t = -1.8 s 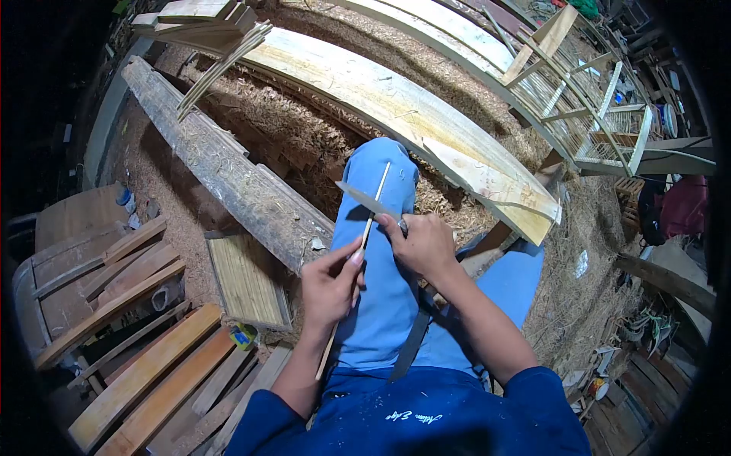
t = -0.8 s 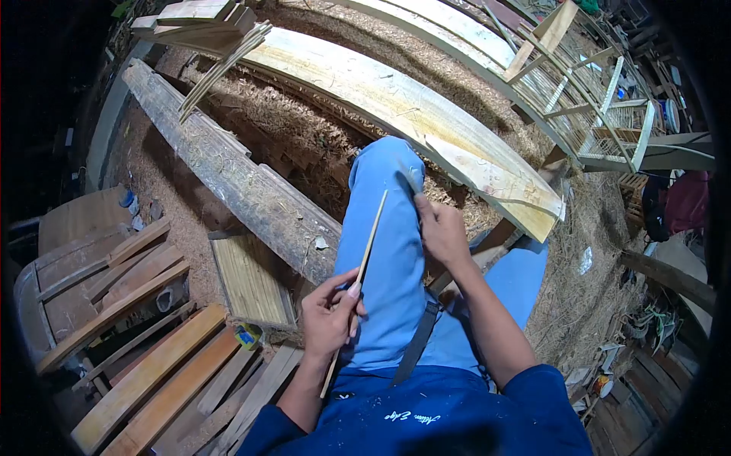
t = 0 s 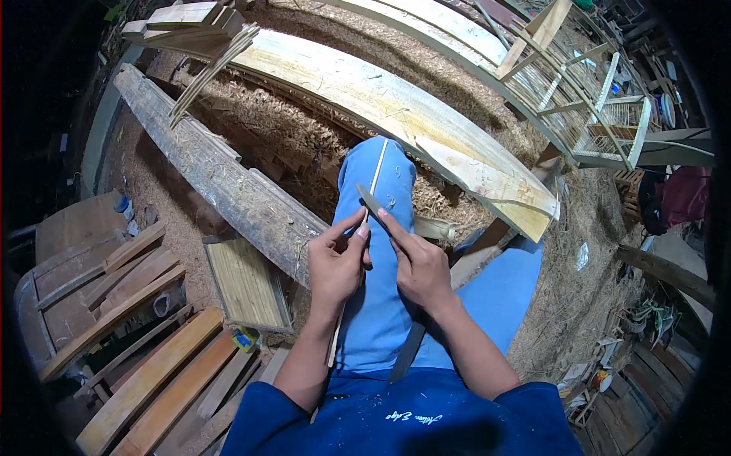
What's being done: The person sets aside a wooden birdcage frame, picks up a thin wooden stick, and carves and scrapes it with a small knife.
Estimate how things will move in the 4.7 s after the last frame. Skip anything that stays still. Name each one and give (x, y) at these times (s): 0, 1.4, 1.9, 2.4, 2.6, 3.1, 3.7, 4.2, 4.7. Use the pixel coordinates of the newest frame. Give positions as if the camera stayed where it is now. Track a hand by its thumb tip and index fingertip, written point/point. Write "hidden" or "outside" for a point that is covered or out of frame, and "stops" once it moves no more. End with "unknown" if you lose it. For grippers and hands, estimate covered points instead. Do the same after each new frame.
thin wooden stick: (362, 231) (354, 261) (355, 234) (353, 280) (354, 275) (361, 258) (359, 232) (353, 297) (361, 235)
left hand: (366, 229)/(365, 211) (353, 262)/(355, 244) (356, 224)/(360, 207) (351, 282)/(354, 263) (354, 276)/(357, 258) (361, 260)/(362, 242) (362, 222)/(363, 206) (350, 300)/(353, 283) (362, 231)/(366, 215)

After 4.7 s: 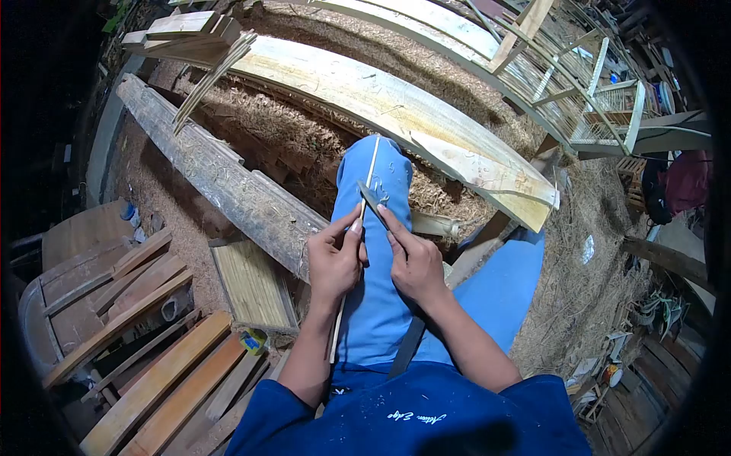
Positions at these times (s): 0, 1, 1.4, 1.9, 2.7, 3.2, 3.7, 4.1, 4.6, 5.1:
thin wooden stick: (359, 228) (356, 252) (361, 227) (355, 281) (358, 274) (360, 226) (367, 244) (366, 256) stops
small carving knife: (380, 213) (380, 212) (384, 212) (387, 201) (388, 185) (382, 213) (401, 168) (388, 219) (390, 210) (390, 209)
left hand: (360, 224)/(363, 208) (361, 253)/(360, 235) (363, 227)/(365, 209) (354, 285)/(358, 267) (355, 276)/(361, 258) (362, 217)/(365, 200) (368, 238)/(368, 215) (369, 253)/(368, 230) stops
right hand: (390, 238)/(383, 206) (393, 237)/(386, 204) (396, 241)/(387, 207) (399, 228)/(391, 197) (399, 212)/(391, 180) (396, 240)/(386, 205) (412, 190)/(402, 162) (406, 248)/(390, 214) (415, 235)/(395, 205) (414, 233)/(394, 203)

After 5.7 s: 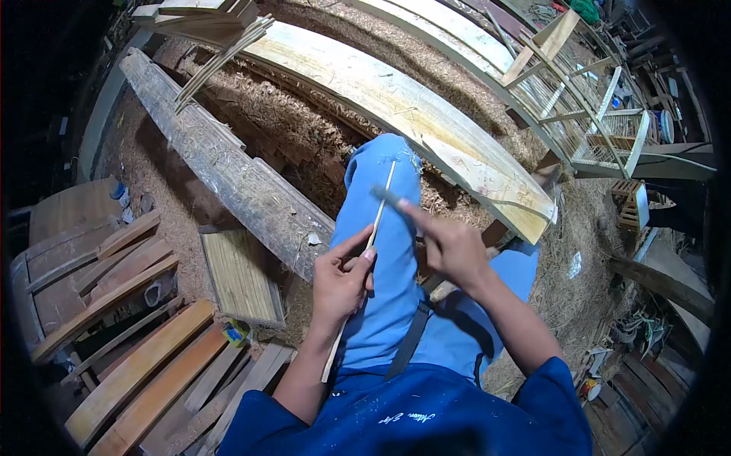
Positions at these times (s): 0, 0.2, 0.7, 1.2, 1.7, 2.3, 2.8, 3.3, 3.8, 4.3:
small carving knife: (401, 205) (421, 187) (415, 190) (417, 189) (413, 195) (402, 207) (404, 203) (391, 217) (392, 226) (394, 226)
right hand: (430, 230)/(410, 197) (438, 217)/(420, 183) (434, 224)/(412, 190) (431, 229)/(409, 193) (433, 230)/(408, 198) (428, 237)/(403, 203) (433, 229)/(413, 192) (422, 245)/(392, 213) (427, 253)/(396, 223) (433, 250)/(405, 212)

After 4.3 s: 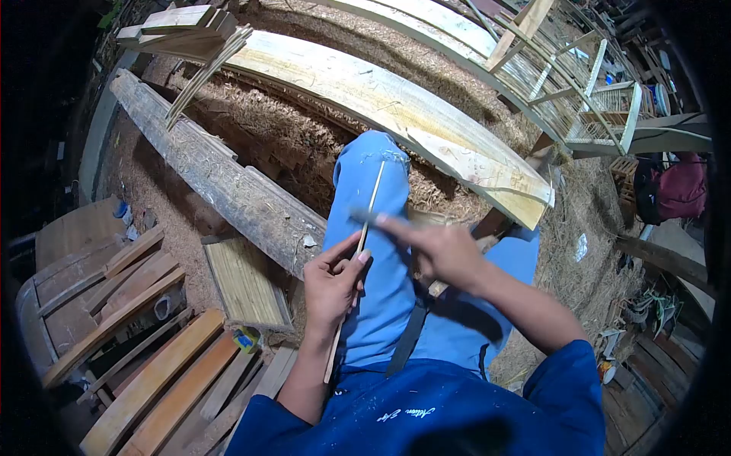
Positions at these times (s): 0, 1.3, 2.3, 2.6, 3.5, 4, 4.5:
small carving knife: (382, 222) (412, 214) (376, 243) (384, 229) (380, 226) (382, 222) (405, 189)
left hand: (369, 253)/(362, 236) (371, 251)/(364, 234) (359, 264)/(358, 250) stops
right hand: (424, 243)/(391, 208) (418, 232)/(408, 201) (408, 257)/(380, 239) (404, 250)/(387, 222) (403, 245)/(381, 223) (413, 241)/(389, 212) (410, 221)/(396, 192)

